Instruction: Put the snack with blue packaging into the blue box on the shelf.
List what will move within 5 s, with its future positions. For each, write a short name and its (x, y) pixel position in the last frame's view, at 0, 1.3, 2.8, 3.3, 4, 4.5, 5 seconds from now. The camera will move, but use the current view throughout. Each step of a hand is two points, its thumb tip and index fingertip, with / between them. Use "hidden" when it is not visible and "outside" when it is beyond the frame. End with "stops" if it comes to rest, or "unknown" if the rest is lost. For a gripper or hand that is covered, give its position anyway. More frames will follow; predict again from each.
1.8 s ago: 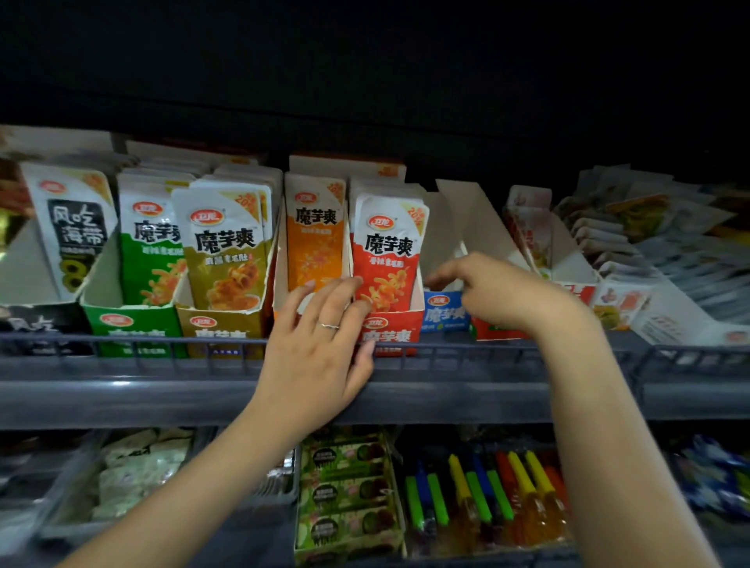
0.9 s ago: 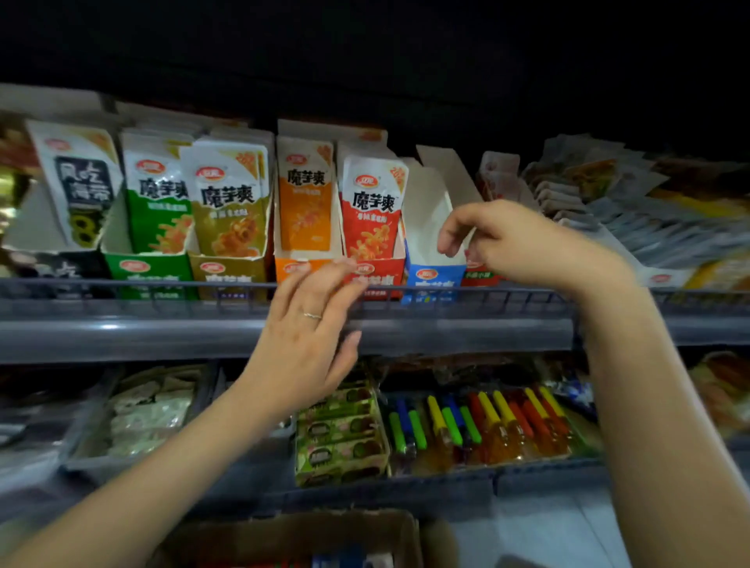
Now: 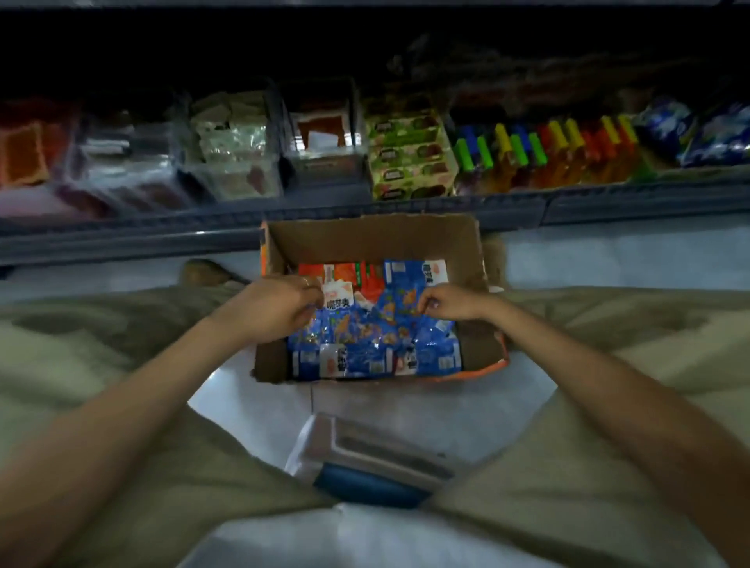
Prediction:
blue snack packet: hidden (238, 263) (290, 179) hidden hidden hidden hidden
blue snack packet: hidden hidden (327, 195) (450, 91) outside outside outside
left hand: (309, 309)/(316, 304) (245, 260)/(252, 254) (296, 158)/(309, 173) (464, 91)/(461, 18) outside outside outside
right hand: (430, 310)/(422, 313) (302, 298)/(290, 288) (340, 214)/(356, 181) (468, 71)/(472, 40) outside outside outside

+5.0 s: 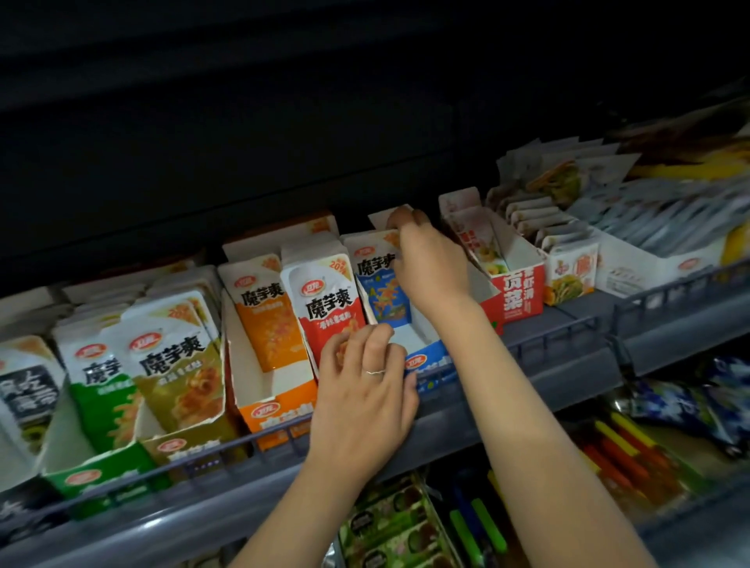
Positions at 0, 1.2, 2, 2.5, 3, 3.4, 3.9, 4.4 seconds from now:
left hand: (406, 364)/(387, 356) (408, 371)/(388, 350) outside outside outside outside outside outside
right hand: (401, 247)/(395, 210) (404, 279)/(376, 261) outside outside outside outside outside outside

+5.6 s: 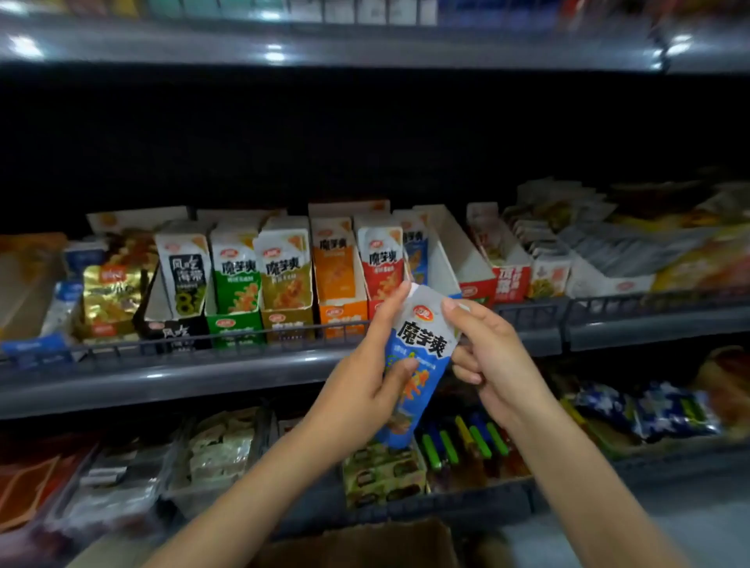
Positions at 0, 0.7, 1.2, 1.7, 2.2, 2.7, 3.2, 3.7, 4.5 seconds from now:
blue snack packet: (416, 363) (471, 214) (444, 213) (421, 234) (419, 246) (415, 246) (417, 248) (417, 259) hidden
left hand: (421, 357)/(418, 279) (427, 297)/(416, 251) (415, 311)/(415, 292) (415, 311)/(415, 295) (414, 312)/(414, 296) (414, 312)/(412, 296) (413, 313)/(411, 298) (398, 362)/(403, 325) outside
right hand: (444, 300)/(432, 311) (477, 204)/(481, 194) (446, 198)/(453, 189) (419, 234)/(432, 207) (423, 242)/(435, 205) (420, 254)/(406, 234) (422, 249)/(405, 229) (437, 348)/(429, 357) outside

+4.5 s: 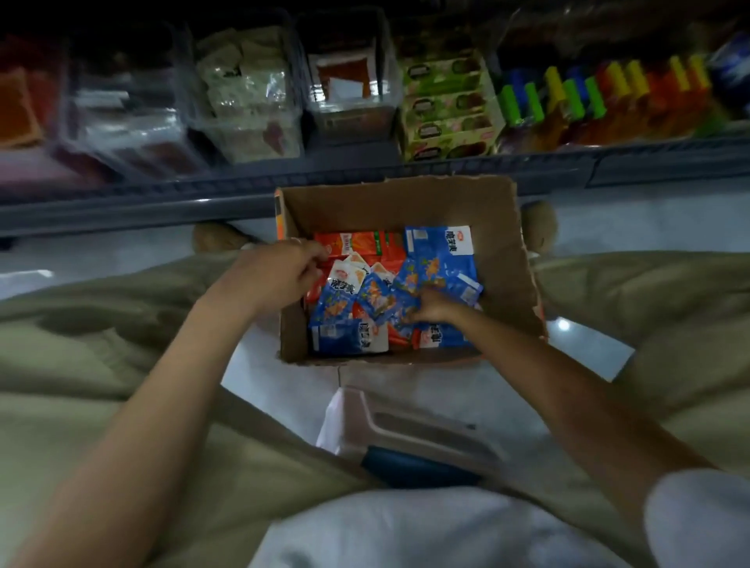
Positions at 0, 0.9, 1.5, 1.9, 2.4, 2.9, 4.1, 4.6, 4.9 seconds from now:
blue snack packet: hidden (356, 237) (282, 218) (290, 228) (262, 231) (274, 240) (463, 88) hidden hidden
blue snack packet: hidden hidden (361, 288) (365, 291) (367, 290) (364, 292) (510, 119) outside hidden
left hand: (323, 258)/(330, 245) (350, 266)/(348, 249) (282, 239)/(281, 218) (289, 248)/(291, 228) (259, 250)/(265, 228) (269, 256)/(273, 238) (493, 124)/(489, 81) unknown
right hand: (403, 320)/(416, 300) (372, 252)/(360, 239) (368, 307)/(392, 274) (385, 307)/(396, 313) (381, 300)/(386, 304) (363, 307)/(397, 289) (505, 134)/(498, 118) outside unknown

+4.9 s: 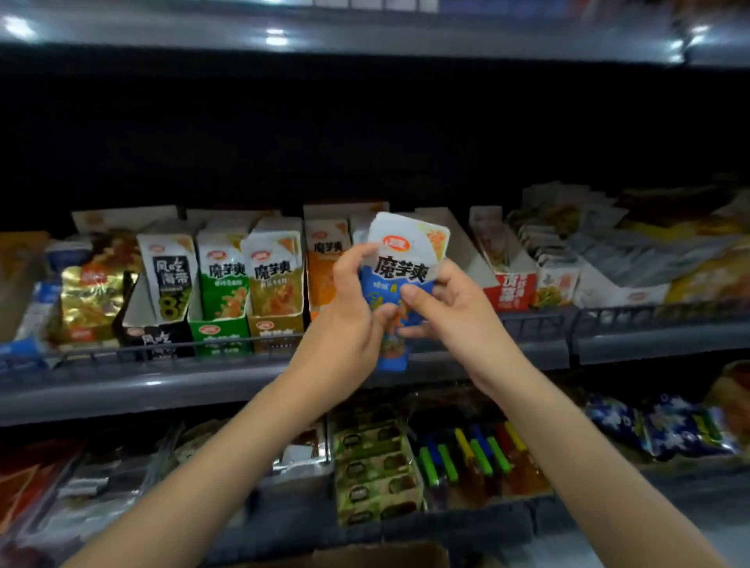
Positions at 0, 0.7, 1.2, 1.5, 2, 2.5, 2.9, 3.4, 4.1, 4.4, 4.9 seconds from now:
blue snack packet: (400, 285) (449, 216) (420, 253) (419, 258) (416, 258) (418, 257) (418, 256) (416, 267) stops
left hand: (399, 296)/(383, 244) (417, 326)/(414, 302) (416, 325)/(417, 295) (415, 327)/(418, 296) (415, 328)/(417, 297) (415, 328)/(416, 299) (415, 329)/(418, 295) (357, 520)/(368, 499) outside outside outside
right hand: (399, 286)/(401, 264) (454, 218)/(461, 211) (420, 245)/(424, 233) (427, 248)/(445, 209) (423, 277)/(411, 272) (433, 282)/(408, 276) (439, 254)/(416, 257) (396, 442)/(389, 452) outside outside outside

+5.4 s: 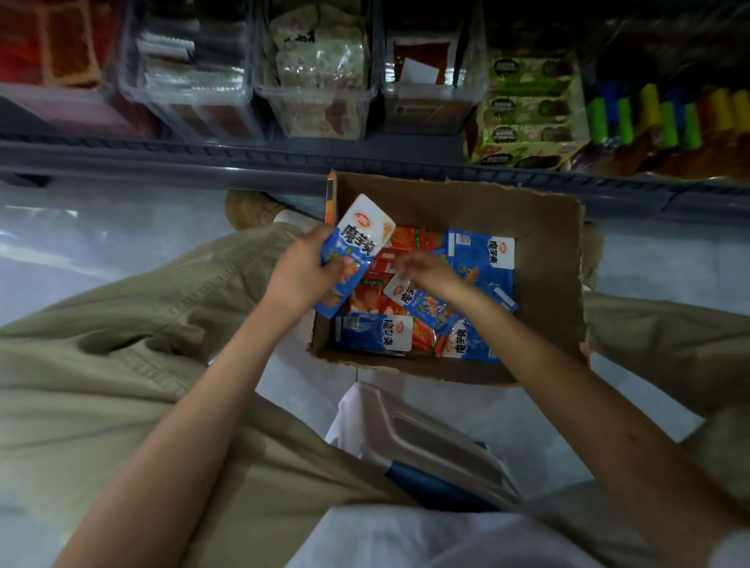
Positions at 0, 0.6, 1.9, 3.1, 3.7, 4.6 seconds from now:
blue snack packet: (353, 253) (326, 240) hidden hidden hidden hidden
blue snack packet: (374, 331) (379, 316) outside hidden outside outside
left hand: (347, 254)/(340, 237) (324, 238)/(319, 231) outside outside outside outside
right hand: (398, 266)/(391, 264) (396, 309)/(382, 290) outside unknown

